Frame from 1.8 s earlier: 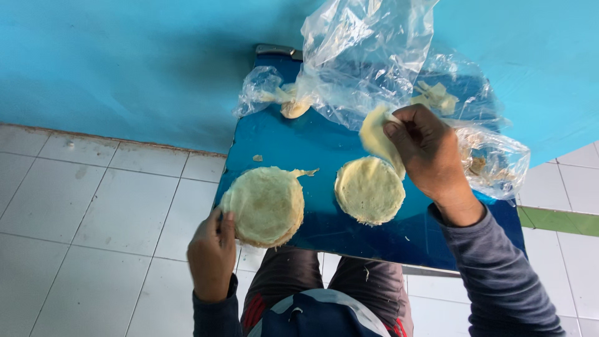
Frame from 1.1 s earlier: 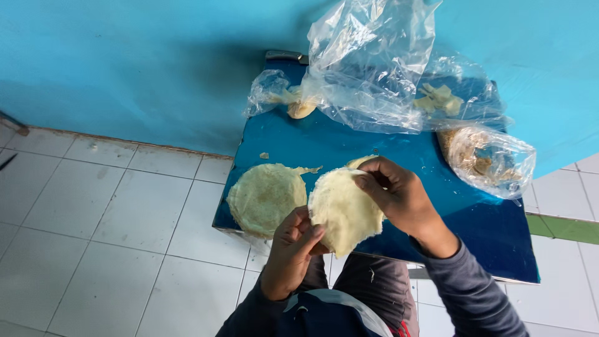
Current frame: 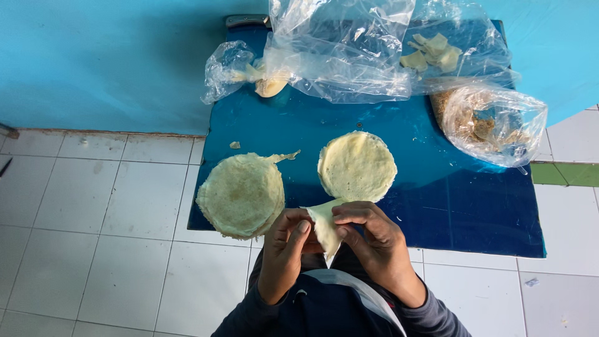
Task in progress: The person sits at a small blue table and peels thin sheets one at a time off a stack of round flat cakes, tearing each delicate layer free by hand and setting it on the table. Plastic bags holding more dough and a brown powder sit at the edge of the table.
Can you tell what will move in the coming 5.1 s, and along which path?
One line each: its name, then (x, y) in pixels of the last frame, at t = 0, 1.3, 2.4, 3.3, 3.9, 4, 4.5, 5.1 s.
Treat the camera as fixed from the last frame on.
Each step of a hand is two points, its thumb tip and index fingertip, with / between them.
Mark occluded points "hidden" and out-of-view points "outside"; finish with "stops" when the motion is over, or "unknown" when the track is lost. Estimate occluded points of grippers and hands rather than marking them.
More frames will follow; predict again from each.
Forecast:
thin round pastry sheet: (327, 227) (326, 224) (322, 220) (309, 229) (311, 234) (310, 235) (319, 231) (314, 232)
left hand: (303, 223)/(312, 219) (326, 246)/(328, 241) (306, 231)/(318, 223) (318, 240)/(320, 236) (323, 252)/(320, 242) (324, 253)/(321, 244) (329, 255)/(326, 247) (323, 247)/(321, 244)
right hand: (339, 233)/(338, 220) (349, 249)/(347, 241) (351, 208)/(354, 190) (332, 245)/(329, 239) (332, 247)/(329, 238) (330, 247)/(329, 238) (333, 247)/(334, 239) (334, 244)/(331, 241)

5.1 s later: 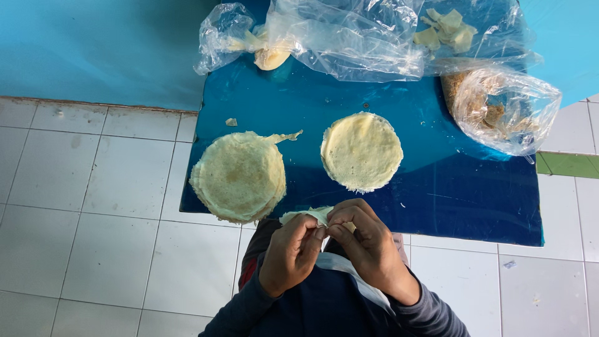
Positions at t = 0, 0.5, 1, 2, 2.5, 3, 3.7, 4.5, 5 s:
thin round pastry sheet: (314, 217) (318, 221) (322, 220) (333, 228) (334, 235) (361, 226) (466, 164) (356, 157) (362, 151)
thin round pastry sheet: hidden hidden hidden (314, 227) (316, 234) (335, 230) (267, 245) (269, 244) (272, 243)
left hand: (322, 232)/(320, 229) (321, 237)/(320, 232) (304, 219)/(310, 208) (293, 209)/(299, 202) (300, 212)/(300, 209) (320, 219)/(319, 206) (271, 226)/(264, 218) (267, 226)/(263, 217) (272, 228)/(268, 218)
right hand: (334, 229)/(331, 227) (340, 227)/(340, 220) (331, 234)/(333, 220) (351, 206)/(349, 202) (339, 215)/(339, 208) (383, 199)/(383, 194) (467, 167)/(468, 158) (359, 124)/(365, 119) (367, 117)/(374, 107)

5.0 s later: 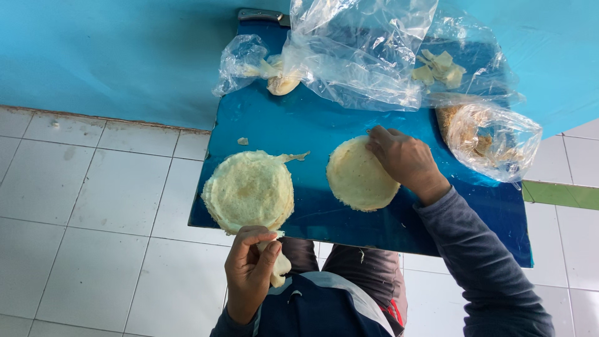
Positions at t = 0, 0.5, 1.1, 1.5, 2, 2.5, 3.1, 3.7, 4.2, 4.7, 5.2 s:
thin round pastry sheet: (277, 260) (322, 249) (376, 184) (371, 173) (365, 164) stops
thin round pastry sheet: (248, 192) (248, 192) (248, 192) (248, 192) (248, 192) (248, 192) (248, 192) (234, 184) (233, 179) (233, 173) (226, 170)
left hand: (276, 245)/(273, 235) (322, 233)/(325, 220) (383, 177)/(381, 167) (362, 148)/(364, 137) (333, 181)/(334, 181) (333, 194)/(333, 192) (254, 173)/(253, 153) (240, 225)/(239, 208) (246, 223)/(238, 204) (237, 195)/(231, 187) (243, 204)/(216, 196)
right hand: (367, 143)/(374, 134) (356, 257)/(329, 198) (367, 194)/(371, 164) (402, 154)/(403, 145) (380, 196)/(373, 187) (378, 212)/(371, 198) (361, 203)/(360, 190) (274, 224)/(261, 210) (262, 202)/(261, 194) (252, 204)/(244, 182) (247, 168)/(251, 160)

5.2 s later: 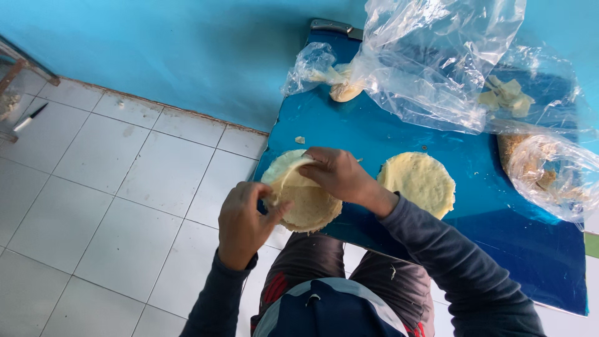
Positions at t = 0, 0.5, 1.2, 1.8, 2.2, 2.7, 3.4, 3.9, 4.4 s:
thin round pastry sheet: (292, 170) (293, 177) (368, 186) (414, 230) (417, 244) (434, 251) (416, 250) (422, 262) (416, 267)
left hand: (292, 205)/(268, 193) (312, 219)/(300, 192) (296, 206)/(291, 196) (339, 210)/(396, 216) (350, 224)/(390, 225) (385, 267)/(399, 231) (374, 260)/(383, 254) (373, 257)/(381, 251) (382, 264)/(371, 257)
right hand: (301, 171)/(305, 164) (293, 185)/(309, 173) (377, 172)/(376, 169) (382, 289)/(378, 251) (393, 294)/(405, 272) (387, 287)/(398, 271) (390, 267)/(400, 260) (405, 268)/(413, 263) (398, 269)/(396, 257)

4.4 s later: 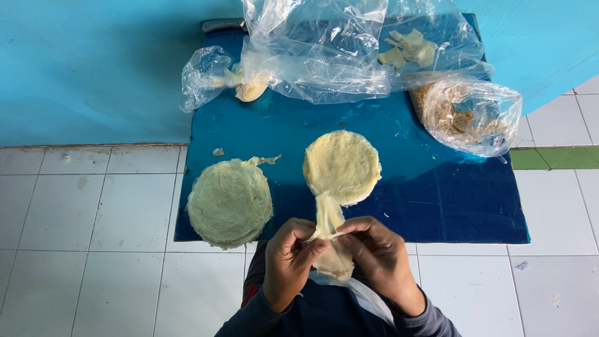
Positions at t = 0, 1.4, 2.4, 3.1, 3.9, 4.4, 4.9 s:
thin round pastry sheet: (331, 240) (322, 248) (340, 223) (390, 210) (338, 188) (343, 172) (346, 165)
thin round pastry sheet: hidden (303, 253) (297, 235) (243, 230) (226, 247) (230, 246) (231, 248)
left hand: (326, 242)/(316, 237) (285, 256)/(288, 245) (270, 242)/(275, 224) (200, 248)/(208, 224) (182, 255)/(193, 241) (189, 253)/(200, 239) (191, 253)/(200, 239)
right hand: (346, 241)/(342, 230) (334, 258)/(321, 230) (369, 209)/(356, 209) (413, 189)/(407, 189) (330, 173)/(323, 162) (331, 150)/(330, 141) (341, 139)/(341, 127)

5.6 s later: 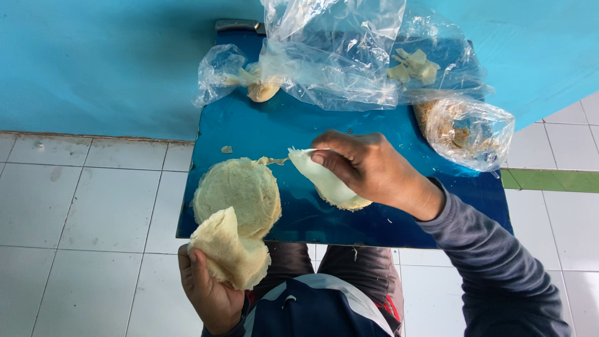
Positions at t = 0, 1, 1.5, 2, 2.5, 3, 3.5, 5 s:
thin round pastry sheet: (329, 180) (344, 169) (344, 169) (344, 169) (344, 169) (344, 169) (344, 169) hidden
thin round pastry sheet: (229, 250) (262, 232) (290, 204) (296, 203) (306, 217) (322, 210) (320, 232) (341, 189)
thin round pastry sheet: hidden hidden hidden hidden (295, 220) (294, 216) (290, 233) (246, 246)
left hand: (188, 255)/(198, 242) (223, 238)/(238, 215) (269, 218)/(280, 206) (290, 225)/(294, 220) (281, 223)/(284, 221) (272, 218)/(280, 208) (289, 229)/(290, 216) (221, 236)/(226, 228)
right hand: (314, 162)/(311, 151) (350, 165)/(354, 142) (293, 249)/(299, 229) (302, 238)/(306, 225) (325, 214)/(316, 208) (351, 190)/(342, 191) (330, 222)/(329, 209) (345, 161)/(346, 156)

